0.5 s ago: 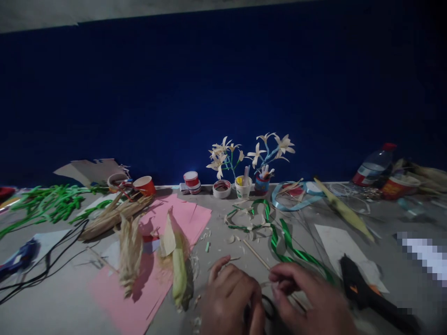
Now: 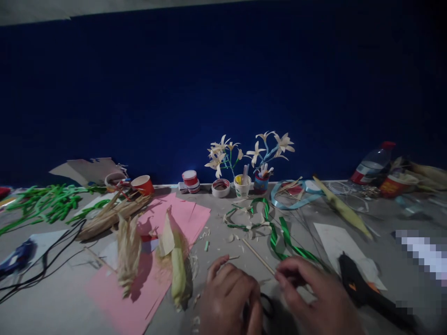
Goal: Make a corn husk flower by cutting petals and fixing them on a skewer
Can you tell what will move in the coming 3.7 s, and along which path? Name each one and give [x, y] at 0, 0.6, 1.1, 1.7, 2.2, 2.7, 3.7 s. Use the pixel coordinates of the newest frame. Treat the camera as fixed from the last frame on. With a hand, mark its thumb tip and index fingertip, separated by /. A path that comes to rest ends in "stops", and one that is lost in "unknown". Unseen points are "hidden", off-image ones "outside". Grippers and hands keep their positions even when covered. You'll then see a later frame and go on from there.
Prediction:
small pale corn husk petal: [266, 289] [266, 287] hidden hidden [263, 289] [267, 307] [269, 310]
left hand: [247, 289]/[258, 301] [247, 290]/[258, 303] [244, 289]/[254, 303] [242, 288]/[251, 303] [245, 291]/[252, 310] [260, 302]/[260, 300] [261, 305]/[257, 311]
right hand: [282, 275]/[277, 275] [273, 289]/[270, 298] [283, 276]/[281, 283] [279, 275]/[276, 276] [283, 292]/[265, 285] [268, 297]/[272, 299] [271, 298]/[281, 307]

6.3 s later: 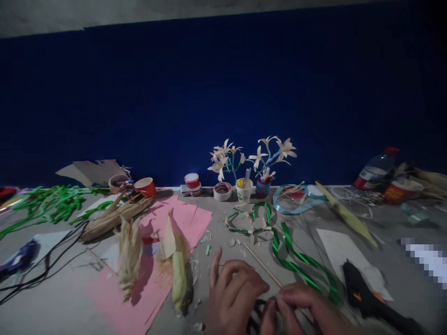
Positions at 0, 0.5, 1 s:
left hand: [254, 300]/[265, 297] [249, 298]/[262, 308] [252, 295]/[261, 308]

